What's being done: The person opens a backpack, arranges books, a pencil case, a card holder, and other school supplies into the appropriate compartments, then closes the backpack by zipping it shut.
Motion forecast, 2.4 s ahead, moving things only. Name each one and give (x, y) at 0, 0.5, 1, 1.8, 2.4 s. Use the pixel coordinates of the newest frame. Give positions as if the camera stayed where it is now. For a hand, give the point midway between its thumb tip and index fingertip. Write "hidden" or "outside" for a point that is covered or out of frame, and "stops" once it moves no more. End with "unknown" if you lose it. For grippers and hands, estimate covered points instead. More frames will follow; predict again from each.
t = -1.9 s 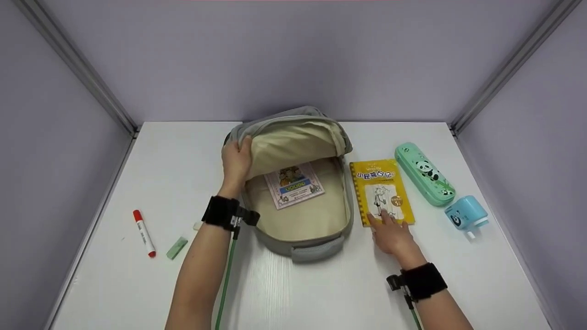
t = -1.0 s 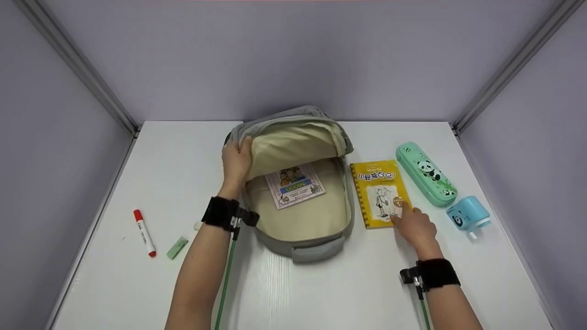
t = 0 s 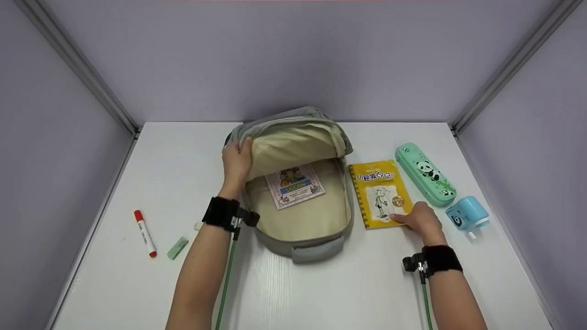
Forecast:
yellow spiral notebook: (382, 193) (382, 193) (382, 193) (392, 193) (400, 187)
right hand: (400, 217) (404, 218) (405, 215) (417, 191) (433, 187)

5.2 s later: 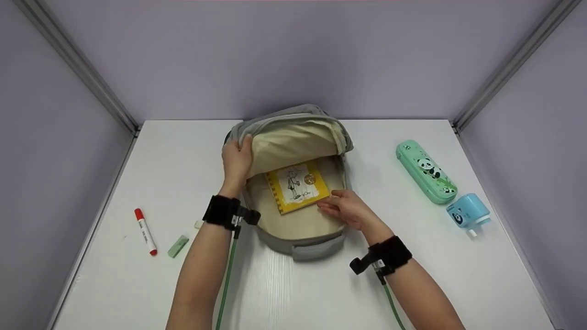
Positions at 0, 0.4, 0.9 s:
right hand: (329, 195) (341, 185) (350, 166)

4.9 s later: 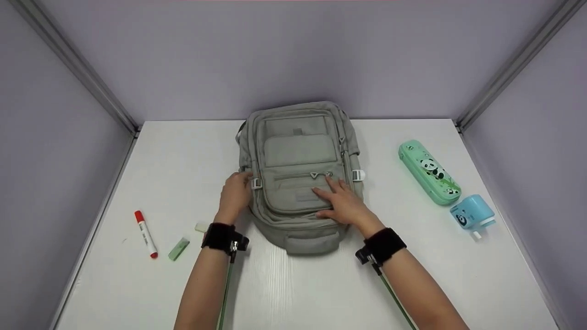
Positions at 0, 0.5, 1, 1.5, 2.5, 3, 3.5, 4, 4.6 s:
left hand: (251, 178) (241, 169) (240, 175) (241, 180) (239, 204) (240, 211) (245, 222) (250, 225) (287, 234)

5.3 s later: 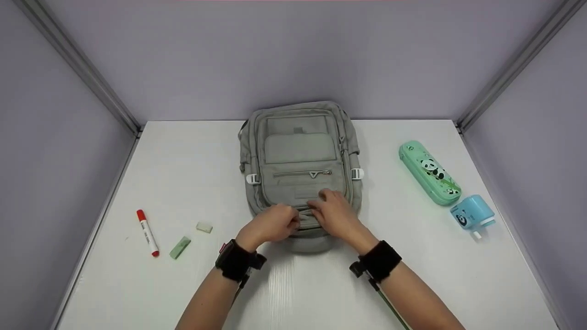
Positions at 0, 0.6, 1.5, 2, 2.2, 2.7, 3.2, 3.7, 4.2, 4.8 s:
right hand: (308, 207) (293, 229) (298, 226) (302, 230) (307, 231) (319, 234) (324, 235) (325, 238) (301, 244) (349, 226)

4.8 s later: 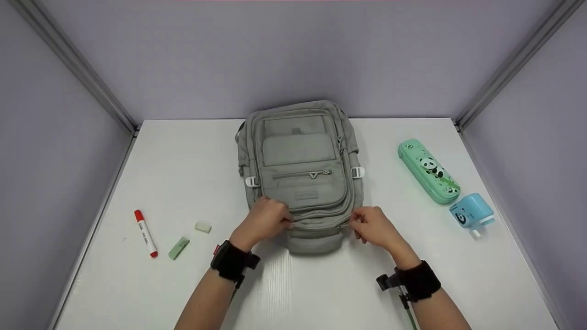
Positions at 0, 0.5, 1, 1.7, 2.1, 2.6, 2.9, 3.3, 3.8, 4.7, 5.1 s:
left hand: (292, 226) (287, 223) (294, 226) (307, 233) (307, 235) (307, 235) (305, 239) (306, 238) (306, 239) (303, 241) (305, 230)
right hand: (350, 225) (355, 220) (342, 230) (348, 226) (354, 216) (361, 199) (363, 191) (363, 183) (363, 173) (361, 166) (354, 158)

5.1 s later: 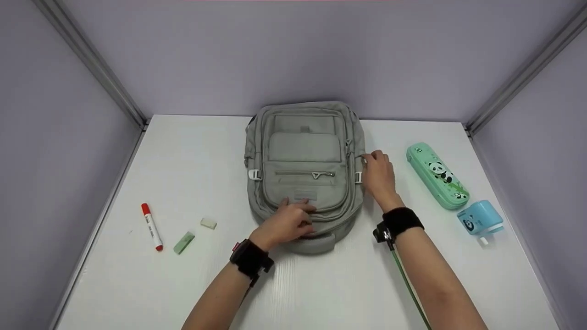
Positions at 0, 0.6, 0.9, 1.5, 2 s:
left hand: (311, 231) (302, 208) (302, 210) (304, 214) (304, 215)
right hand: (362, 160) (336, 178) (337, 181) (341, 179) (348, 156)

